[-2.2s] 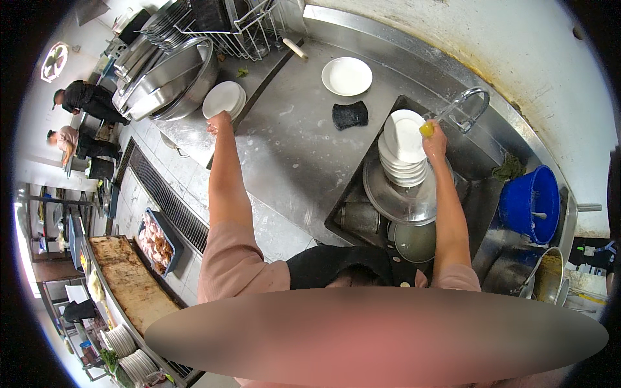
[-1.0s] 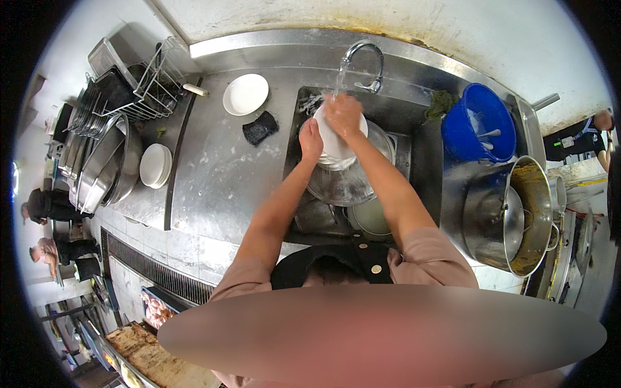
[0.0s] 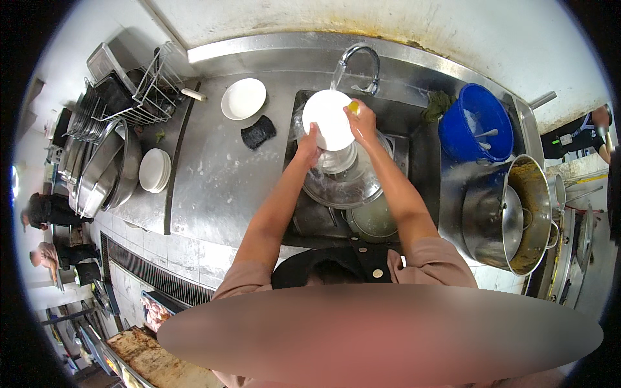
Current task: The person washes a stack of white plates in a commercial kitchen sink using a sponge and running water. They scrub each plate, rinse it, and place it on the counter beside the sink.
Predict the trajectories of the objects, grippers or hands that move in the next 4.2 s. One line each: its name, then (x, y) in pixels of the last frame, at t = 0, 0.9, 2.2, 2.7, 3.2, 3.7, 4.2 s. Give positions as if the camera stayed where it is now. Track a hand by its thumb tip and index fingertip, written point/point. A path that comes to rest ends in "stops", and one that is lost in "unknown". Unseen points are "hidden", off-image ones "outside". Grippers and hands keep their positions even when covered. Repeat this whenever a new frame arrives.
small white plate: (330, 120) (333, 122) (328, 135) (317, 126) (309, 127) (278, 153) (278, 142)
yellow sponge: (353, 107) hidden hidden (335, 124) (298, 123) (266, 122) (303, 101)
black scouring pad: (258, 132) (258, 132) (258, 132) (258, 132) (258, 132) (258, 132) (292, 114)
left hand: (310, 121)/(322, 128) (324, 134)/(323, 124) (315, 138)/(315, 127) (288, 123)/(302, 120) (290, 127)/(291, 124) (253, 156)/(256, 153) (253, 140)/(250, 140)
right hand: (343, 113)/(344, 105) (308, 106)/(314, 108) (313, 105)/(315, 104) (322, 130)/(333, 122) (324, 102)/(326, 101) (265, 134)/(260, 124) (296, 109)/(294, 96)

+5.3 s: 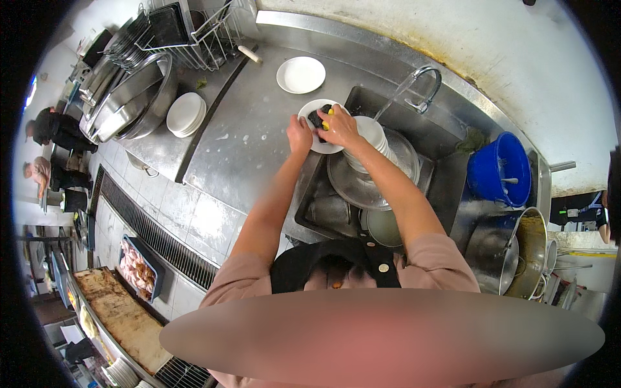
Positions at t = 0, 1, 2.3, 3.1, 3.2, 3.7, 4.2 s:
small white plate: (323, 126) (327, 125) (401, 104) (208, 102) (190, 110) (186, 112) (186, 112)
small white plate: (367, 133) (367, 133) (367, 133) (353, 132) (354, 132) (362, 125) (397, 133)
yellow sponge: (328, 119) (351, 136) (378, 153) (386, 149) (387, 148) (391, 146) hidden
black scouring pad: (319, 117) (323, 137) (376, 140) (372, 131) (369, 135) (383, 125) (361, 122)
left hand: (302, 117)/(300, 117) (304, 117)/(301, 117) (386, 90)/(379, 88) (201, 112)/(196, 112) (185, 118)/(180, 120) (261, 102)/(254, 91) (375, 131)/(374, 122)
right hand: (327, 130)/(326, 113) (326, 135)/(321, 128) (391, 121)/(380, 121) (365, 133)/(376, 123) (365, 138)/(377, 126) (376, 125)/(385, 114) (361, 119)/(372, 104)

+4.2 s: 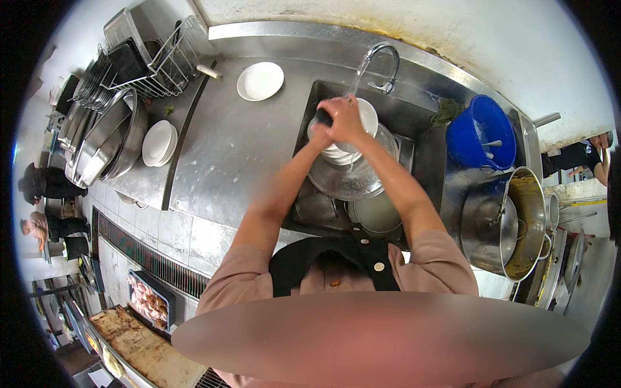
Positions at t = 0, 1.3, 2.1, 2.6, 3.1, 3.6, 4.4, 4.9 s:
small white plate: (355, 120) (337, 110) (337, 120) (340, 135) (333, 134) (326, 123) (338, 116) (334, 136)
yellow sponge: hidden (353, 152) (354, 138) (355, 128) (355, 133) (345, 147) (354, 136) (360, 128)
black scouring pad: (324, 116) (357, 133) (331, 107) (343, 108) (345, 113) (342, 132) (360, 109) hidden
left hand: (342, 122)/(340, 112) (322, 115)/(326, 115) (342, 139)/(342, 129) (335, 139)/(334, 132) (332, 139)/(330, 131) (316, 118)/(319, 117) (312, 113)/(328, 117) (318, 120)/(330, 118)
right hand: (324, 113)/(333, 96) (352, 121)/(360, 121) (329, 102)/(339, 97) (327, 93)/(337, 105) (332, 94)/(339, 107) (352, 101)/(352, 115) (344, 110)/(361, 105) (327, 106)/(338, 96)

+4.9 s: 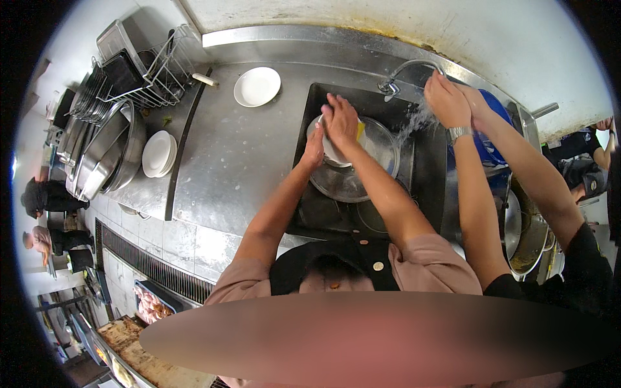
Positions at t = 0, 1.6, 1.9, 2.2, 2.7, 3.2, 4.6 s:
small white plate: (335, 140) (364, 130) (338, 131) (347, 136) (373, 145) (389, 117) (155, 151)
small white plate: hidden (321, 128) (321, 128) (321, 128) (321, 128) (321, 128) (350, 133)
yellow sponge: (360, 129) (385, 171) (373, 155) (382, 128) (395, 115) (377, 161) (386, 156)
black scouring pad: hidden hidden hidden (348, 109) (357, 110) (374, 133) (382, 143)
left hand: (318, 123)/(329, 120) (353, 126)/(347, 122) (322, 129)/(322, 120) (336, 142)/(337, 124) (364, 134)/(365, 126) (380, 109)/(384, 102) (180, 135)/(169, 141)
right hand: (326, 108)/(336, 98) (376, 99)/(371, 104) (363, 117)/(368, 108) (342, 109)/(349, 100) (353, 112)/(362, 107) (364, 131)/(370, 135) (373, 125)/(375, 121)

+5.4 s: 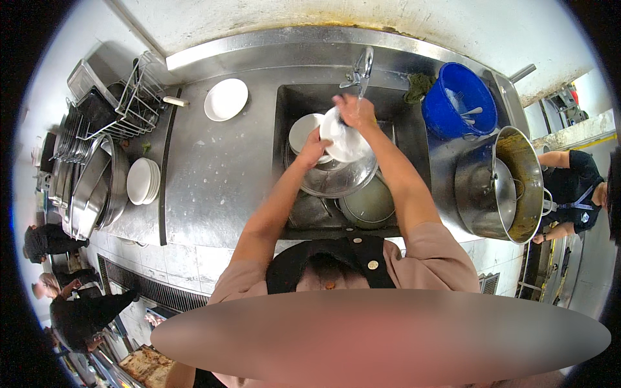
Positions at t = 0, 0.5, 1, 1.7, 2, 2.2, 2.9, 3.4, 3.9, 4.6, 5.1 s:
small white plate: (345, 134) (327, 121) (339, 139) (353, 126) (337, 122) (336, 122) (257, 114) (138, 185) stops
small white plate: (305, 132) (305, 132) (305, 132) (305, 132) (305, 132) (305, 132) (312, 134) (317, 135) (329, 130) (337, 133) (328, 126)
yellow sponge: (356, 147) (350, 148) (383, 147) (356, 112) (361, 129) (360, 133) (357, 145) (355, 152) (363, 149) (355, 142) (348, 136)
black scouring pad: (344, 116) (344, 131) (358, 157) (318, 114) (353, 112) (360, 124) (337, 121) (343, 138) (357, 135) (340, 113) (317, 125)
left hand: (332, 137)/(333, 125) (320, 126)/(317, 117) (318, 118)/(331, 120) (339, 135)/(339, 126) (329, 123)/(328, 118) (318, 115)/(329, 117) (239, 122)/(239, 120) (133, 198)/(136, 206) (258, 120)/(257, 110) (327, 143)/(324, 124) (307, 117)/(315, 113)
right hand: (333, 103)/(342, 103) (345, 113)/(354, 114) (359, 164)/(353, 150) (318, 109)/(329, 108) (348, 89)/(359, 94) (344, 122)/(356, 113) (330, 127)/(340, 114) (337, 129)/(342, 118) (350, 121)/(352, 116) (331, 108)/(341, 104) (317, 125)/(320, 107)

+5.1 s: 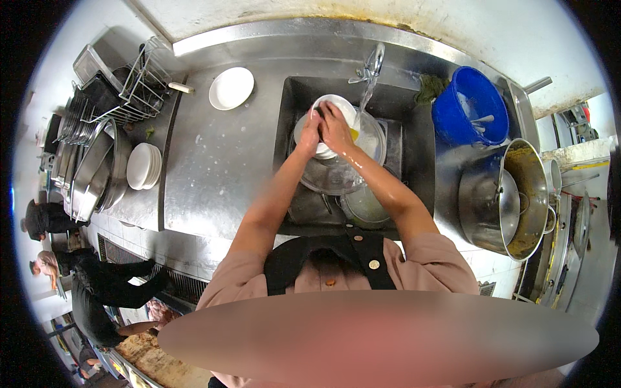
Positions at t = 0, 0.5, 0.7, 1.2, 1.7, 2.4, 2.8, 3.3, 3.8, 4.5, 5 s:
small white plate: (334, 121) (325, 120) (329, 127) (328, 123) (336, 122) (322, 119) (308, 119) (157, 149) (139, 166) stops
small white plate: (304, 131) (304, 131) (304, 131) (304, 131) (304, 131) hidden hidden (316, 127) (320, 124) (336, 124) (364, 133)
yellow sponge: (353, 134) (354, 124) hidden hidden hidden hidden hidden hidden (358, 137) (373, 138) hidden
black scouring pad: (322, 120) (316, 127) (336, 107) (347, 120) (345, 113) (341, 102) (336, 115) (348, 119) (348, 126) (346, 120) (344, 114)
left hand: (313, 111)/(321, 107) (298, 113)/(310, 110) (305, 120)/(316, 115) (317, 126)/(309, 117) (321, 117)/(321, 121) (300, 115)/(307, 118) (289, 112)/(286, 111) (150, 162)/(152, 161) (141, 179)/(135, 188) (306, 122)/(296, 106) (345, 139)/(346, 127)
right hand: (323, 120)/(327, 102) (321, 139)/(314, 126) (336, 115)/(336, 99) (345, 117)/(360, 111) (349, 108)/(335, 109) (343, 100)/(345, 89) (342, 123)/(338, 117) (338, 124)/(348, 115) (335, 126)/(347, 115) (352, 116)/(357, 113) (347, 113)/(355, 96)

